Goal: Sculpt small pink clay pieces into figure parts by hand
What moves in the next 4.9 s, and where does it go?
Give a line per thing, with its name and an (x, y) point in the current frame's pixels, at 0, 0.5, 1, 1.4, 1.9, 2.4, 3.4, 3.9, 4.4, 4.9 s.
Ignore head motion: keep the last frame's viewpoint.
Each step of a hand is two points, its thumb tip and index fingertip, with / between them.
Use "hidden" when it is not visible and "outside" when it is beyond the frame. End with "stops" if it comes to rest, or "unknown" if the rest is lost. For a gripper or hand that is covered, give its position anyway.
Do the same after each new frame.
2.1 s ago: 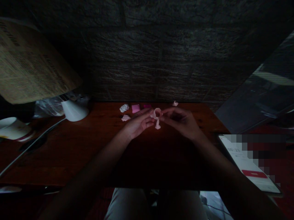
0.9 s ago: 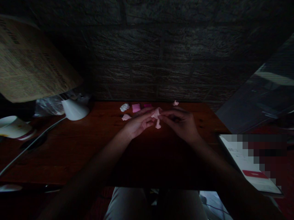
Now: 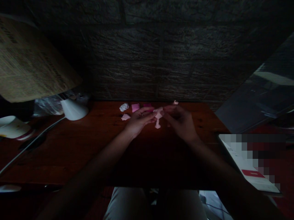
hollow pink clay tube: (158, 113) (159, 113) (160, 113) (162, 113) (160, 117) (160, 118) (162, 122) (163, 124) (163, 127) (164, 129)
left hand: (158, 114)/(155, 109) (160, 118)/(156, 109) (160, 114)/(156, 106) (157, 111)/(156, 106) (158, 116)/(158, 112) (158, 116)/(158, 112) (159, 120)/(164, 117) (164, 122)/(163, 119) (165, 123)/(167, 122) (166, 128)/(169, 124)
right hand: (161, 113)/(162, 109) (162, 112)/(163, 106) (163, 111)/(164, 106) (164, 112)/(167, 113) (163, 113)/(163, 110) (162, 115)/(162, 112) (162, 116)/(164, 118) (162, 116)/(164, 120) (161, 119)/(167, 123) (161, 120)/(165, 124)

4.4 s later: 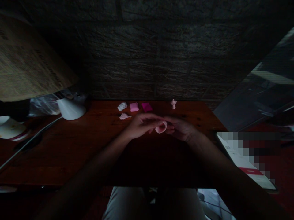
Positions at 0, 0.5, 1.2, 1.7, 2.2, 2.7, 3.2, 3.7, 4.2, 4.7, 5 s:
hollow pink clay tube: (161, 126) (162, 128) (164, 126) (156, 114) (157, 114) (156, 114) (158, 116) (159, 119) (159, 118) (158, 116) (158, 114)
left hand: (163, 122)/(165, 121) (163, 127)/(166, 123) (165, 136)/(166, 122) (161, 121)/(160, 112) (161, 120)/(161, 113) (161, 119)/(162, 113) (162, 120)/(162, 115) (157, 115)/(159, 114) (164, 127)/(163, 114) (162, 122)/(160, 114) (160, 119)/(157, 111)
right hand: (159, 118)/(165, 122) (159, 119)/(163, 123) (157, 118)/(159, 124) (159, 115)/(157, 116) (160, 117)/(155, 107) (160, 117)/(154, 110) (164, 112)/(158, 105) (162, 114)/(158, 113) (161, 115)/(160, 117) (163, 113)/(160, 115) (162, 113)/(161, 114)

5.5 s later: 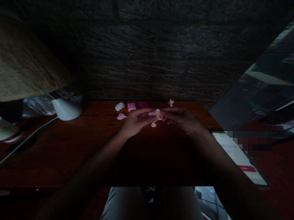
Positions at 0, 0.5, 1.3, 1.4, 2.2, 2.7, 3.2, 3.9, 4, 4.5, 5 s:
hollow pink clay tube: (156, 114) (157, 116) (156, 116) (156, 116) (157, 115) (160, 110) (156, 109) (157, 111) (152, 118) (141, 133) (141, 133)
flat pale pink clay scrap: (121, 116) (121, 116) (121, 116) (121, 116) (121, 116) (121, 116) (121, 116) (121, 116) (122, 116) (124, 116) (145, 120)
left hand: (158, 120)/(157, 111) (160, 122)/(159, 113) (159, 123)/(160, 110) (158, 122)/(160, 112) (156, 114)/(154, 116) (157, 114)/(154, 108) (156, 114)/(154, 109) (152, 116)/(154, 110) (139, 107)/(140, 108) (125, 119)/(126, 117) (144, 119)/(145, 123)
right hand: (160, 113)/(158, 114) (160, 115)/(157, 113) (158, 116)/(156, 114) (158, 117)/(156, 114) (158, 114)/(157, 112) (161, 109)/(161, 108) (160, 113)/(157, 108) (156, 118)/(154, 110) (151, 123)/(149, 116) (142, 140)/(139, 130) (148, 118)/(150, 106)

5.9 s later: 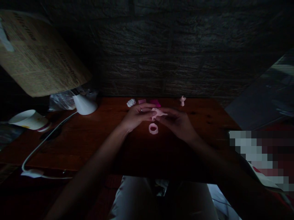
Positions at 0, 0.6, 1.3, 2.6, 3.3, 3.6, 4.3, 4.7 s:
flat pale pink clay scrap: (158, 113) (157, 115) (157, 115) (136, 103) hidden hidden (137, 111) hidden
small pink clay bit: hidden hidden hidden (185, 100) (163, 117) (161, 111) (163, 117) (164, 118)
left hand: (157, 114)/(157, 107) (159, 123)/(160, 113) (159, 116)/(161, 114) (139, 106)/(140, 103) (166, 125)/(168, 110) (165, 118)/(165, 105) (162, 114)/(172, 105) (156, 110)/(160, 98)
right hand: (156, 118)/(155, 110) (158, 118)/(155, 116) (162, 111)/(160, 112) (190, 93)/(183, 95) (163, 113)/(161, 112) (163, 110)/(163, 114) (164, 113)/(163, 113) (163, 114)/(160, 115)

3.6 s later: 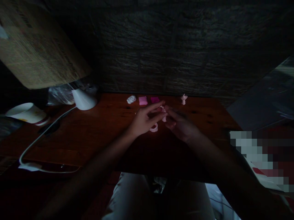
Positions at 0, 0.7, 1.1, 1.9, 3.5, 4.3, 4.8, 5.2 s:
hollow pink clay tube: (154, 128) (154, 128) (154, 128) (155, 121) (152, 102) (152, 97) (155, 102) (156, 103)
small pink clay bit: (163, 109) (165, 114) (166, 116) (168, 114) (168, 111) hidden hidden hidden
left hand: (167, 116)/(167, 102) (164, 112)/(174, 103) (157, 108)/(163, 95) (156, 129)/(160, 121) (155, 109)/(156, 103) (153, 98)/(153, 99) (160, 110)/(157, 103) (161, 113)/(157, 105)
right hand: (165, 107)/(164, 111) (166, 111)/(164, 110) (165, 111)/(161, 113) (169, 111)/(165, 108) (171, 104)/(162, 109) (169, 94)/(164, 97) (167, 97)/(162, 100) (163, 104)/(158, 108)

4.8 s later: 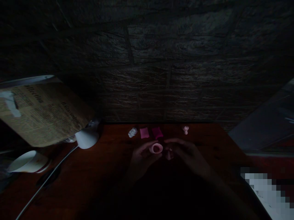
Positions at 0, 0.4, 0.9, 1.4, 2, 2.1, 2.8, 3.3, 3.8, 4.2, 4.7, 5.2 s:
left hand: (162, 154)/(158, 143) (163, 158)/(158, 145) (157, 147)/(155, 140) (157, 145)/(153, 152) (158, 147)/(154, 153) (157, 146)/(155, 154) (158, 149)/(159, 152) (160, 151)/(159, 156) (158, 150)/(158, 157) (159, 148)/(159, 149) (158, 150)/(158, 154) (160, 149)/(161, 148)
right hand: (167, 145)/(163, 143) (164, 149)/(160, 151) (165, 147)/(161, 149) (165, 148)/(160, 148) (166, 148)/(160, 148) (165, 148)/(160, 149) (169, 143)/(164, 141) (162, 150)/(163, 155) (161, 149)/(160, 152) (161, 151)/(159, 151) (163, 147)/(161, 154) (161, 148)/(158, 150)

